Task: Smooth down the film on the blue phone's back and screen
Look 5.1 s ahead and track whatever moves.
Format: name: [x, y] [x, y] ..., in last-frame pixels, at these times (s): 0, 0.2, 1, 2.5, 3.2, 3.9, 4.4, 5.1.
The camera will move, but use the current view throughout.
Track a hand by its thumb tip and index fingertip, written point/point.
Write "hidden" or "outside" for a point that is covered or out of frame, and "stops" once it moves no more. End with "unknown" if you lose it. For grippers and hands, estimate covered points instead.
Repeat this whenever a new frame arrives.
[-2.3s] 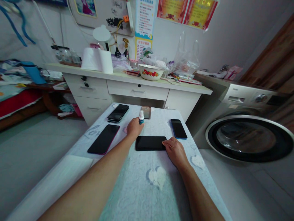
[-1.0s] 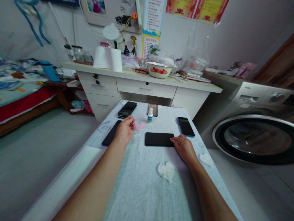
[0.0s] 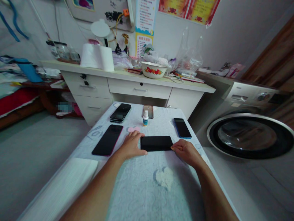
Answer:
right hand: [174, 147]/[171, 149] [173, 144]/[170, 144] [170, 137]/[168, 139] [162, 137]/[160, 141] [146, 139]/[144, 141] [144, 140]/[141, 140] [144, 142]/[140, 143] [146, 141]/[143, 141]

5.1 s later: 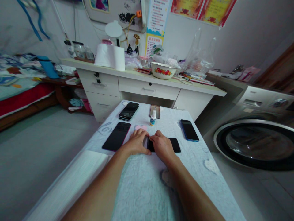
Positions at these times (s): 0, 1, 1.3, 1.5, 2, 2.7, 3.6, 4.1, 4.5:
right hand: [154, 140]/[150, 140] [159, 140]/[156, 141] [157, 139]/[155, 141] [153, 139]/[151, 140] [152, 143]/[148, 144] [151, 140]/[148, 141] [151, 145]/[146, 147] [152, 149]/[147, 152] [156, 151]/[150, 154]

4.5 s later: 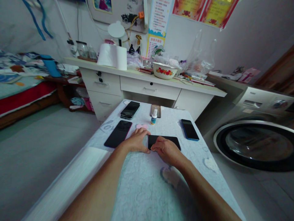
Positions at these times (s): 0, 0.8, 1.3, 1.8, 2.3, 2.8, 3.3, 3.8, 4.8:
right hand: [157, 149]/[151, 151] [166, 144]/[162, 144] [156, 143]/[152, 144] [168, 141]/[164, 142] [158, 142]/[154, 143] [168, 140]/[164, 141] [167, 139]/[165, 141] [164, 139]/[162, 139] [153, 137]/[150, 137]

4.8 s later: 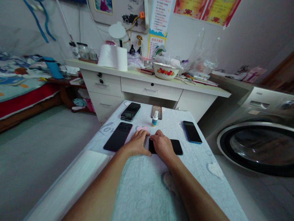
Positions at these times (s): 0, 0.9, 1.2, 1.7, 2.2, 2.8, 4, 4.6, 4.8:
right hand: [154, 139]/[150, 140] [153, 140]/[149, 141] [154, 138]/[152, 140] [154, 139]/[152, 140] [154, 140]/[151, 140] [154, 141]/[151, 141] [160, 139]/[159, 142] [164, 140]/[162, 142] [163, 140]/[160, 141]

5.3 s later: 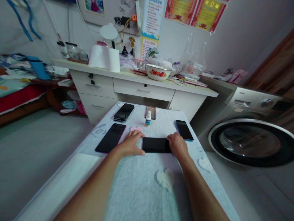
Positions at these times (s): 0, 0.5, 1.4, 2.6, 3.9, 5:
right hand: [169, 138]/[167, 139] [171, 138]/[169, 141] [156, 139]/[155, 141] [164, 137]/[163, 141] [146, 141]/[141, 142] [146, 143]/[142, 144]

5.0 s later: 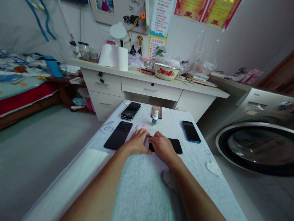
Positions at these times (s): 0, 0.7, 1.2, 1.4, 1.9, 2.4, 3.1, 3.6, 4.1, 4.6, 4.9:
right hand: [153, 142]/[149, 143] [154, 141]/[150, 140] [157, 137]/[155, 141] [158, 138]/[157, 141] [154, 142]/[150, 142] [152, 142]/[150, 144] [161, 139]/[159, 141] [154, 139]/[152, 140] [165, 138]/[163, 141] [165, 139]/[163, 142] [158, 141]/[156, 143]

